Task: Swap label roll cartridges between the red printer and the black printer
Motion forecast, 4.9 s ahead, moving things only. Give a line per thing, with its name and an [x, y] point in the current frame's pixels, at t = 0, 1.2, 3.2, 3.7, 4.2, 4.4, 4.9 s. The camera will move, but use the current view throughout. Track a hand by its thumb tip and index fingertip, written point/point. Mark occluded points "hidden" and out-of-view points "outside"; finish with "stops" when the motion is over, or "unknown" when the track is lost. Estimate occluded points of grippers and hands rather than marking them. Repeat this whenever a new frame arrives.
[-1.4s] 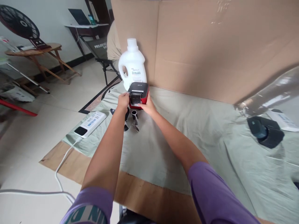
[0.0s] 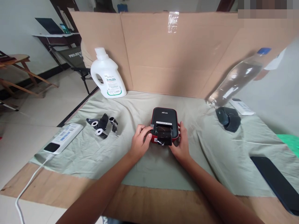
black label roll with white core: [101, 133] [101, 133] [120, 127] [163, 119] [192, 104] [201, 116] [195, 121]
left hand: [149, 133]/[152, 129] [148, 135]/[154, 126] [149, 137]/[153, 131] [147, 135]/[148, 133] [148, 136]/[145, 126] stops
right hand: [167, 139]/[182, 122] [165, 121]/[164, 122] [115, 125]/[124, 116] [161, 113]/[159, 104] [189, 107]/[190, 99] [198, 115]/[201, 111] [193, 121]/[196, 113]

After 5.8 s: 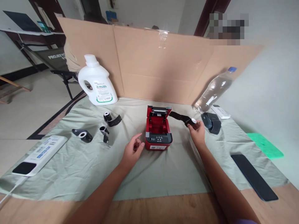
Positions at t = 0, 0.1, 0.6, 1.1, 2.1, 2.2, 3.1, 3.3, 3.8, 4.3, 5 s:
black label roll with white core: [192, 123] [198, 116] [159, 128] [157, 126] [155, 125] [155, 125] [157, 131] [157, 131] hidden hidden hidden
left hand: [142, 143]/[142, 135] [142, 143]/[142, 135] [144, 146]/[137, 134] [146, 147]/[140, 134] [146, 147]/[143, 135] [146, 147]/[144, 135] [149, 145]/[148, 135] [157, 143]/[160, 136] [156, 147]/[161, 143] [148, 140]/[149, 127] [149, 140]/[150, 132]
right hand: [188, 124]/[194, 121] [194, 120]/[200, 118] [161, 131]/[157, 120] [161, 126]/[154, 124] [159, 124]/[152, 121] [159, 125]/[151, 122] [169, 114]/[168, 114] [169, 110]/[168, 106] [169, 128]/[169, 119] stops

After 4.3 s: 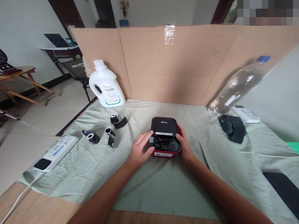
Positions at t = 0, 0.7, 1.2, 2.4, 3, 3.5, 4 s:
red and black label printer: [164, 136] [165, 136] [164, 137] [165, 138] [143, 115] [111, 112] [112, 112]
black label roll with long curled tail: [114, 119] [114, 119] [114, 119] [116, 137] stops
left hand: [152, 146]/[153, 132] [153, 146]/[155, 137] [152, 145]/[150, 130] [119, 137]/[122, 130] [130, 116]/[133, 113] [101, 110]/[101, 114] [84, 117]/[94, 112]
right hand: [177, 133]/[175, 123] [176, 135]/[177, 122] [179, 135]/[178, 124] [179, 145]/[177, 134] [144, 130]/[152, 112] [115, 119]/[120, 106] [158, 131]/[159, 119]

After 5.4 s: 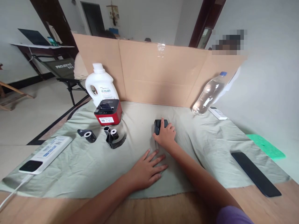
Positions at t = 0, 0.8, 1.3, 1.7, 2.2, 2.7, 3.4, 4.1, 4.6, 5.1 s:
left hand: [160, 176]/[169, 166] [153, 125]/[154, 123] [153, 131]/[155, 126] [152, 131]/[155, 127] [151, 131]/[154, 127] [151, 131]/[155, 127] [150, 131]/[154, 126] [152, 129]/[155, 124] [154, 122]/[155, 116] [160, 120]/[162, 120]
right hand: [152, 132]/[162, 119] [174, 131]/[172, 127] [172, 134]/[168, 130] [171, 137]/[167, 130] [169, 139]/[167, 130] stops

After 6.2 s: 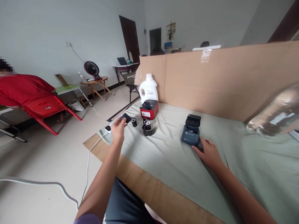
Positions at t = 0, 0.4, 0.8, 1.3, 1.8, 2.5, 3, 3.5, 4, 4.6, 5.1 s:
black label roll with long curled tail: [149, 126] [149, 126] [149, 126] [149, 126] [149, 126] [149, 126] [148, 126] [168, 134] [173, 128] [191, 129] [190, 129]
black label roll with short tail: [121, 121] [129, 122] [134, 122] stops
left hand: [126, 118]/[124, 117] [132, 125]/[129, 121] [139, 128]/[137, 124] [138, 129]/[137, 124] [137, 123]/[135, 118] [138, 127]/[137, 122] [149, 126]/[150, 122] [167, 135]/[170, 128] [167, 135]/[163, 124] [188, 147]/[186, 134] [188, 148]/[186, 135]
right hand: [194, 145]/[198, 138] [194, 146]/[198, 138] [194, 146]/[198, 138] [194, 146]/[198, 138] [195, 146]/[198, 138] [194, 146]/[198, 138] [194, 146]/[198, 138] [173, 132]/[172, 133] [174, 127]/[173, 126] [196, 127]/[191, 125] [193, 127]/[193, 125]

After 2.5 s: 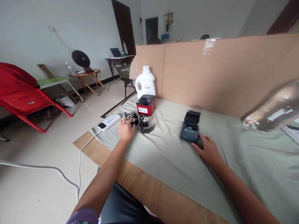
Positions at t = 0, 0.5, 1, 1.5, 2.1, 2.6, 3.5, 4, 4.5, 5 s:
black label roll with long curled tail: [146, 123] [145, 123] [167, 131] [172, 125] [190, 125] [189, 126] hidden hidden hidden hidden
left hand: [134, 124]/[133, 118] [146, 123]/[148, 118] [167, 133]/[170, 125] [167, 133]/[162, 120] [188, 145]/[185, 131] [187, 146]/[186, 132] [185, 149]/[189, 151] stops
right hand: [194, 143]/[197, 135] [193, 143]/[197, 135] [174, 129]/[172, 130] [173, 124]/[172, 123] [195, 124]/[190, 122] [192, 124]/[192, 122] [193, 126]/[192, 122] [189, 128]/[193, 123] [189, 127]/[192, 123] [192, 129]/[193, 122]

